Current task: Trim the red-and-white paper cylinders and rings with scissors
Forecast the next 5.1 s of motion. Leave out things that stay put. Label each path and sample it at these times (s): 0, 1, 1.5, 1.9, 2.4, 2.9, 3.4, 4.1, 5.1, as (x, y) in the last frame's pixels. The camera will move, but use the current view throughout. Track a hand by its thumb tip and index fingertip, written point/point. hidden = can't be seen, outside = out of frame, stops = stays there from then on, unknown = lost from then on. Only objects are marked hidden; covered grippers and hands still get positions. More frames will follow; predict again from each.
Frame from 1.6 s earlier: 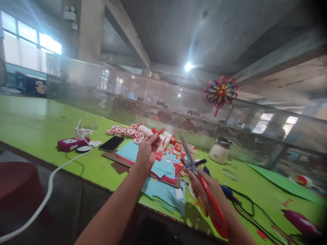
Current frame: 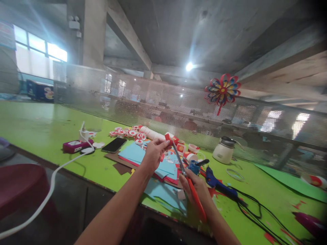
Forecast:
scissors with red and yellow handles: (186, 177) (188, 178) (196, 177) (195, 175) (193, 178) (194, 175) (199, 175) (219, 181) (241, 193)
red-and-white paper strip: (168, 137) (169, 138) (170, 144) (162, 157) stops
left hand: (171, 141)/(168, 144) (172, 143)/(168, 145) (173, 146)/(170, 147) (156, 157)/(153, 159) (153, 158)/(149, 156) (157, 147)/(155, 151) (165, 169)/(164, 171) (165, 166)/(166, 168) (182, 191)/(180, 197)
right hand: (179, 175)/(177, 171) (180, 175)/(178, 172) (189, 171)/(187, 176) (188, 172)/(186, 172) (185, 175)/(184, 171) (188, 174)/(186, 171) (194, 172)/(189, 175) (214, 172)/(207, 173) (232, 183)/(225, 187)

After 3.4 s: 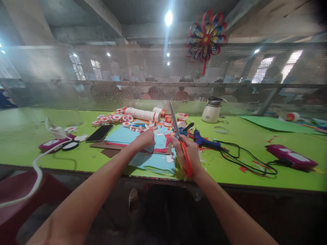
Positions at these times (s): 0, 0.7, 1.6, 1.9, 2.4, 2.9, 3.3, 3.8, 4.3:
scissors with red and yellow handles: (179, 140) (196, 139) (216, 144) (217, 148) (198, 156) (218, 134) (217, 138) stops
left hand: (154, 143)/(153, 144) (152, 140)/(155, 141) (169, 157)/(169, 162) (174, 150)/(173, 154) (162, 132)/(159, 132) (170, 142)/(167, 140) (169, 143)/(166, 139) (164, 139)/(164, 136) (163, 134)/(164, 133)
right hand: (173, 139)/(171, 142) (191, 133)/(186, 136) (208, 138)/(203, 144) (209, 143)/(204, 148) (188, 154)/(192, 163) (211, 133)/(209, 130) (208, 138)/(207, 136) stops

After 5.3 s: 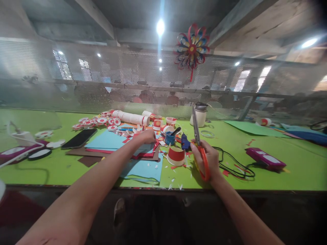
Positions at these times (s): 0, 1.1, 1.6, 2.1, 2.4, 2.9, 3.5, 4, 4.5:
scissors with red and yellow handles: (199, 144) (198, 147) (178, 150) (162, 148) (159, 144) (159, 147) (162, 146) (161, 148) (160, 149)
small red paper cup piece: hidden (155, 133) (142, 125) (136, 122) (138, 122) (136, 120) (138, 121) stops
left hand: (155, 142)/(155, 141) (156, 132)/(156, 130) (142, 126)/(140, 123) (136, 123)/(136, 119) (139, 125)/(139, 120) (135, 123)/(135, 116) (135, 123)/(134, 119) (136, 124)/(136, 119) (137, 125)/(136, 120)
right hand: (192, 145)/(191, 142) (192, 146)/(191, 142) (169, 152)/(168, 144) (151, 144)/(154, 151) (152, 142)/(155, 150) (151, 147)/(151, 144) (156, 144)/(157, 152) (154, 148)/(151, 150) (153, 147)/(154, 155)

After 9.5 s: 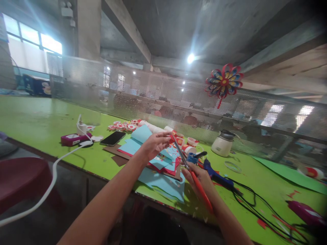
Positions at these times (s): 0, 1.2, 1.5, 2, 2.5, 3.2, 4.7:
small red paper cup piece: (172, 137) (173, 139) (172, 140) (172, 140) (172, 139) (172, 138) (165, 145)
left hand: (171, 139)/(172, 133) (174, 139)/(168, 140) (173, 139)/(167, 140) (173, 139)/(167, 140) (173, 139)/(167, 140) (173, 139)/(167, 140) (166, 142)/(163, 142)
right hand: (182, 169)/(179, 164) (182, 168)/(180, 164) (183, 168)/(179, 165) (182, 169)/(178, 168) (183, 168)/(179, 166) (183, 168)/(179, 168) (184, 160)/(177, 169)

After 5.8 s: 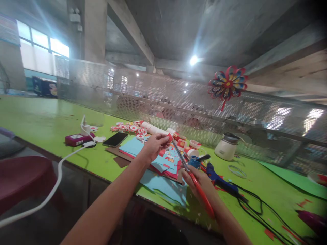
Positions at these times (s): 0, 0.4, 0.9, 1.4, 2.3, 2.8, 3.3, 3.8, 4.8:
small red paper cup piece: (170, 138) (171, 140) (172, 140) (172, 140) (172, 140) (172, 140) (172, 140) (172, 140) (166, 145)
left hand: (172, 138)/(170, 139) (173, 140)/(170, 140) (175, 142)/(171, 141) (175, 142)/(171, 139) (175, 142)/(170, 139) (174, 142)/(170, 138) (174, 142)/(170, 138) (174, 142)/(169, 138) (167, 150)/(169, 148)
right hand: (181, 171)/(180, 171) (182, 173)/(180, 169) (183, 173)/(180, 168) (183, 173)/(181, 169) (183, 172)/(181, 169) (183, 172)/(181, 168) (183, 172)/(181, 168) (183, 172)/(180, 170) (185, 170)/(189, 181)

